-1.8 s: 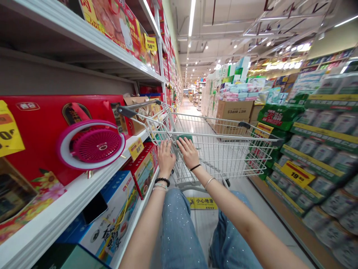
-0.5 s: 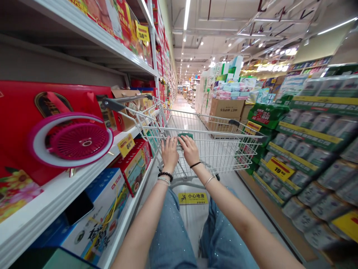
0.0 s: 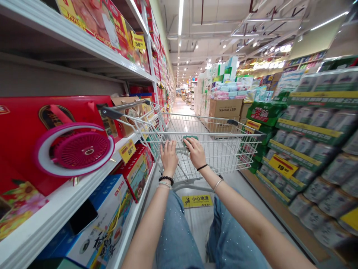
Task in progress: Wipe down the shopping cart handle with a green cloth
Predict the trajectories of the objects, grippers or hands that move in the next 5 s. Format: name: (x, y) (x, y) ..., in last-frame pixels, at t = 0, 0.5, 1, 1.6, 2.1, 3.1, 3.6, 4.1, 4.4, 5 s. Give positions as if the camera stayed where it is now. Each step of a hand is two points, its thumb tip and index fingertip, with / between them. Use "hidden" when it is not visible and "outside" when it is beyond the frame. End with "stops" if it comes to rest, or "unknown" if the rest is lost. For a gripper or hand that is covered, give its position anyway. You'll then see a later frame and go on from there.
green cloth: (191, 140) (195, 138) (200, 140) (195, 139) (198, 138) (204, 141) (209, 139) (210, 140) (209, 141) (202, 141)
left hand: (172, 153)/(175, 141) (172, 153)/(174, 141) (172, 153)/(174, 141) (173, 153)/(174, 141) (179, 158)/(180, 144) (190, 151)/(192, 141) (189, 151)/(190, 141) (186, 156)/(189, 142) (184, 157)/(188, 142) (180, 156)/(182, 141)
right hand: (190, 147)/(183, 141) (194, 147)/(187, 140) (200, 148)/(193, 141) (194, 148)/(187, 141) (199, 148)/(190, 141) (206, 149)/(198, 141) (211, 149)/(203, 140) (214, 142)/(207, 138) (213, 141)/(206, 139) (206, 142)/(199, 139)

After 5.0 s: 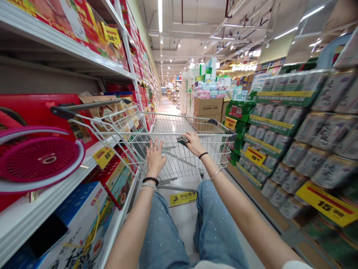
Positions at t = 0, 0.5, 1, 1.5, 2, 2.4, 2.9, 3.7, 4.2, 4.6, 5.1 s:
green cloth: (183, 140) (180, 140) (181, 139) (186, 140) (190, 142) (192, 141) (189, 140) (190, 138) (192, 140) (194, 140) (198, 140)
left hand: (162, 156)/(163, 141) (171, 155)/(171, 143) (169, 156)/(171, 143) (169, 156)/(171, 143) stops
right hand: (186, 141)/(180, 138) (183, 147)/(175, 141) (179, 148)/(174, 143) (184, 148)/(179, 144) (190, 149)/(183, 144) (192, 148)/(185, 143) (188, 147)/(181, 142) (192, 147)/(183, 142) (193, 148)/(186, 143) (197, 148)/(188, 143) (200, 148)/(191, 143)

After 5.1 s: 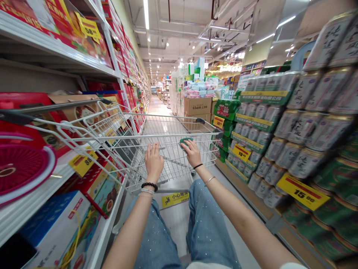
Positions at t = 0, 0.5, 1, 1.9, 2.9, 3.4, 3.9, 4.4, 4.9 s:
green cloth: (186, 141) (191, 142) (194, 138) (200, 141) (206, 141) (210, 141) (212, 142) (214, 143) (219, 142)
left hand: (158, 157)/(158, 144) (183, 154)/(184, 142) (183, 153)/(183, 142) (183, 154)/(183, 143) (183, 154)/(183, 143) (183, 154)/(184, 143) (183, 155)/(184, 144) (184, 154)/(183, 143) (204, 152)/(204, 141)
right hand: (188, 149)/(180, 145) (194, 149)/(185, 144) (197, 147)/(188, 141) (202, 149)/(193, 144) (211, 149)/(201, 144) (215, 148)/(205, 141) (217, 150)/(208, 143) (219, 150)/(210, 144) (223, 147)/(216, 141)

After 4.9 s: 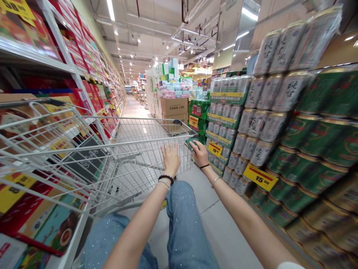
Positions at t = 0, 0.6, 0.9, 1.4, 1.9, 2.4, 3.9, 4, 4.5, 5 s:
green cloth: (191, 143) (190, 142) (191, 150) (193, 153) (195, 153) (189, 155) (183, 157) (182, 154) (179, 156) (175, 155)
left hand: (177, 155)/(177, 144) (176, 157)/(176, 146) (176, 157)/(176, 146) (177, 158)/(176, 146) (177, 158)/(177, 146) (176, 159)/(177, 146) (168, 177)/(166, 163) (166, 176)/(164, 162) (164, 173)/(162, 161) (164, 176)/(163, 163)
right hand: (196, 148)/(188, 143) (194, 149)/(184, 143) (194, 157)/(185, 152) (198, 159)/(189, 154) (199, 160)/(190, 153) (192, 163)/(184, 155) (186, 163)/(178, 156) (186, 161)/(177, 155) (184, 162)/(174, 156) (179, 162)/(170, 156)

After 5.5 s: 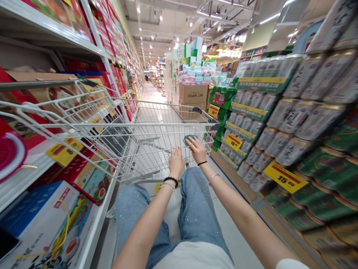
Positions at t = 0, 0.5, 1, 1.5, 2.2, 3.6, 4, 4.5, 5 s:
green cloth: (190, 140) (188, 137) (184, 137) (180, 139) (174, 140) (161, 137) (166, 146) (160, 147) (158, 148)
left hand: (180, 159)/(180, 147) (179, 159)/(180, 147) (157, 158)/(158, 147) (158, 161)/(159, 149) (157, 163)/(159, 150) (154, 161)/(157, 150) (143, 161)/(143, 150) (142, 164)/(144, 151) (145, 164)/(147, 151)
right hand: (194, 147)/(185, 141) (192, 145)/(183, 139) (188, 146)/(179, 139) (182, 146)/(174, 141) (174, 146)/(167, 142) (162, 146)/(154, 141) (168, 153)/(159, 149) (162, 153)/(152, 148) (159, 153)/(150, 149)

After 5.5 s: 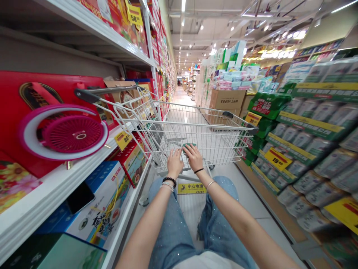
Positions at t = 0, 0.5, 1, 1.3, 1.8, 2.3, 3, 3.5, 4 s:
green cloth: (189, 147) (188, 143) (179, 146) (178, 146) (164, 136) (164, 130) (164, 133) (156, 135) (156, 132)
left hand: (179, 161)/(182, 148) (164, 159)/(166, 149) (164, 159)/(168, 150) (164, 159)/(167, 150) (155, 166)/(156, 151) (159, 165)/(160, 151) (162, 162)/(164, 150) (149, 151)/(143, 136) unknown
right hand: (189, 152)/(182, 147) (187, 151)/(180, 145) (180, 153)/(172, 148) (179, 153)/(171, 148) (165, 145)/(157, 141) (164, 141)/(156, 136) (168, 143)/(158, 138) (159, 143)/(149, 139) (156, 140)/(148, 135)

